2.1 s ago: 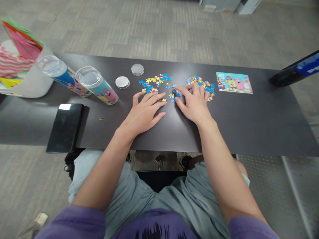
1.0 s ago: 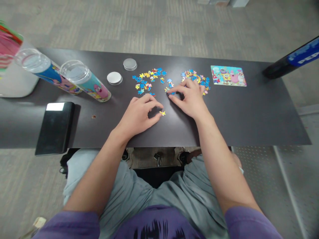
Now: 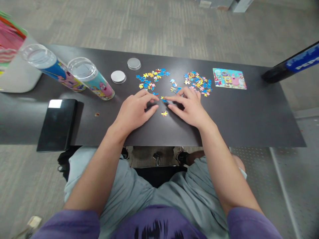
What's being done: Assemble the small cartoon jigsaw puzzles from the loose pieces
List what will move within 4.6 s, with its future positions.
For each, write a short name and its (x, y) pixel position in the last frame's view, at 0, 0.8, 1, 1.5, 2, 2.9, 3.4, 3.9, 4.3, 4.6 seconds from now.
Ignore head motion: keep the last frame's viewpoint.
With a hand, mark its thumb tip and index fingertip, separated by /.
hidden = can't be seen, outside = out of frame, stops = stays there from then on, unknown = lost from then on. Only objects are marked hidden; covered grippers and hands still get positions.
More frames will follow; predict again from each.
yellow puzzle piece: hidden hidden hidden hidden hidden hidden hidden (136, 84) (135, 85) (138, 91)
left hand: (154, 107)/(157, 102) (160, 104)/(155, 107) (156, 106)/(159, 103) (163, 110)/(161, 107) (164, 119)/(164, 113) (163, 111)/(163, 97) (157, 108)/(157, 92) (154, 106)/(144, 83) (150, 105)/(141, 84) (147, 103)/(136, 84)
right hand: (169, 105)/(164, 100) (166, 113)/(166, 113) (166, 114)/(165, 115) (168, 105)/(164, 100) (164, 104)/(162, 101) (164, 78)/(160, 73) (160, 89)/(156, 88) (160, 90)/(157, 90) (157, 89)/(154, 87) (155, 91)/(152, 88)

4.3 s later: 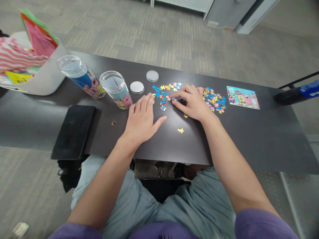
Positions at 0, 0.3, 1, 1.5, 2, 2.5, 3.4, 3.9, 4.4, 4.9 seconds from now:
yellow and white puzzle piece: (180, 131) (180, 131) (180, 131) (180, 131) (182, 131) (178, 128) (177, 125) (178, 125) (182, 127) (181, 128)
yellow puzzle piece: (153, 96) (155, 103) (161, 117) (171, 121) (173, 120) (181, 121) (179, 124) (181, 123) (184, 126) (184, 127)
left hand: (166, 117)/(158, 95) (163, 115)/(153, 95) (159, 124)/(161, 115) (166, 119)/(174, 120) (176, 130)/(168, 125) (175, 129)/(175, 126) (175, 126)/(177, 124) (176, 123)/(172, 124) (178, 127)/(173, 124) (177, 123)/(173, 123)
right hand: (172, 101)/(169, 99) (170, 103)/(167, 100) (175, 99)/(174, 95) (182, 117)/(178, 114) (175, 119)/(171, 117) (183, 121)/(182, 121) (178, 125)/(178, 124) (186, 113)/(183, 111) (184, 116)/(178, 112) (185, 115)/(181, 111)

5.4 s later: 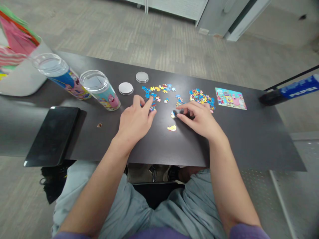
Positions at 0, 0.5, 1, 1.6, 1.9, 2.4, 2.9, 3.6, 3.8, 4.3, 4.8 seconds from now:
left hand: (153, 111)/(151, 100) (153, 113)/(152, 104) (153, 113)/(153, 103) (144, 110)/(153, 106) (146, 109)/(153, 106) (145, 109)/(145, 108) (145, 110)/(144, 107) (145, 110)/(145, 107) (146, 109)/(146, 108) (147, 110)/(146, 108) (153, 114)/(153, 113)
right hand: (176, 116)/(174, 113) (163, 94)/(159, 88) (173, 97)/(169, 93) (171, 95)/(168, 95) (184, 92)/(179, 89) (189, 91)/(190, 92) (192, 95)/(194, 96) (179, 107)/(185, 104) (181, 101)/(183, 101) (193, 91)/(193, 90) (176, 100)/(179, 99)

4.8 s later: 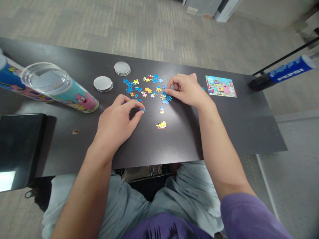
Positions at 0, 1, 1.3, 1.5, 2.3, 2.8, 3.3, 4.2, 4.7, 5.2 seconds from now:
yellow puzzle piece: (136, 82) (136, 82) (136, 82) (136, 82) (136, 82) (136, 82) (136, 82) (136, 82) (141, 81) (147, 83)
left hand: (139, 111)/(141, 109) (140, 111)/(133, 97) (141, 112)/(141, 99) (146, 117)/(148, 102) (152, 117)/(150, 101) (137, 109)/(131, 96) (139, 108)/(125, 92) (144, 111)/(138, 95) (155, 117)/(152, 100) (163, 111)/(155, 92)
right hand: (165, 92)/(168, 92) (163, 103)/(178, 103) (161, 103)/(172, 104) (161, 99)/(168, 99) (153, 100)/(152, 93) (158, 98)/(157, 95) (157, 97)/(154, 94) (143, 94)/(144, 84) (141, 87)/(138, 84) (151, 87)/(146, 84)

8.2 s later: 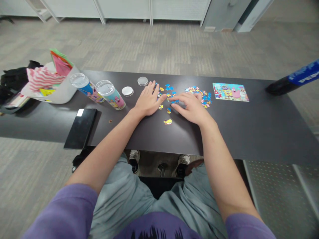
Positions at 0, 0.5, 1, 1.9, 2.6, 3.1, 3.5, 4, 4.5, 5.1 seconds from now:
yellow puzzle piece: (161, 107) (161, 107) (161, 107) (161, 117) (158, 120) (163, 122) stops
red and white puzzle piece: (159, 96) hidden hidden (157, 108) stops
left hand: (166, 94)/(158, 84) (165, 89)/(164, 84) (161, 118)/(163, 110) (159, 118)/(158, 118) (161, 121)/(157, 118) (165, 126)/(162, 121) (164, 124)/(163, 120) (165, 126)/(164, 121) (164, 121)/(161, 118) (152, 114)/(154, 111)
right hand: (171, 105)/(168, 103) (172, 103)/(169, 101) (171, 108)/(168, 108) (173, 109)/(175, 111) (168, 110)/(172, 113) (165, 113)/(172, 113) (165, 121)/(171, 116) stops

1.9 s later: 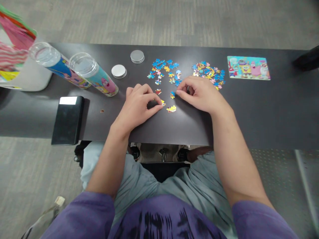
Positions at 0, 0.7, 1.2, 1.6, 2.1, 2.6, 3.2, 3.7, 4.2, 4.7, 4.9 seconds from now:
yellow and white puzzle piece: (169, 110) (169, 110) (169, 110) (170, 110) (170, 110) (170, 110) (170, 111) (170, 110) (168, 111) (163, 114) (163, 114)
yellow puzzle piece: (174, 108) (174, 108) (174, 108) (174, 109) (174, 109) (174, 110) (173, 109) (174, 108) (172, 109) (167, 112) (167, 112)
yellow puzzle piece: (163, 103) (160, 106) (166, 109) (166, 108) (166, 108) (167, 109) (166, 109) (166, 109) (164, 109) (159, 113) (159, 113)
yellow puzzle piece: hidden (155, 97) hidden hidden hidden hidden (154, 97) (155, 100) (154, 101) (159, 101) (163, 102)
left hand: (161, 104)/(159, 104) (163, 107)/(158, 104) (169, 114)/(165, 108) (167, 112)/(165, 107) (168, 113)/(166, 107) (167, 108)/(163, 104) (152, 100)/(154, 96) (152, 98)/(153, 97) (153, 105)/(153, 100) (164, 101)/(160, 100) (169, 101)/(162, 95)
right hand: (177, 92)/(180, 95) (172, 94)/(176, 98) (168, 98)/(176, 98) (168, 108)/(175, 101) (167, 111)/(175, 102) (166, 111)/(174, 102) (166, 110)/(174, 103) (170, 102)/(177, 100) (170, 112)/(176, 104) (161, 105)/(166, 101) (158, 105)/(162, 98)

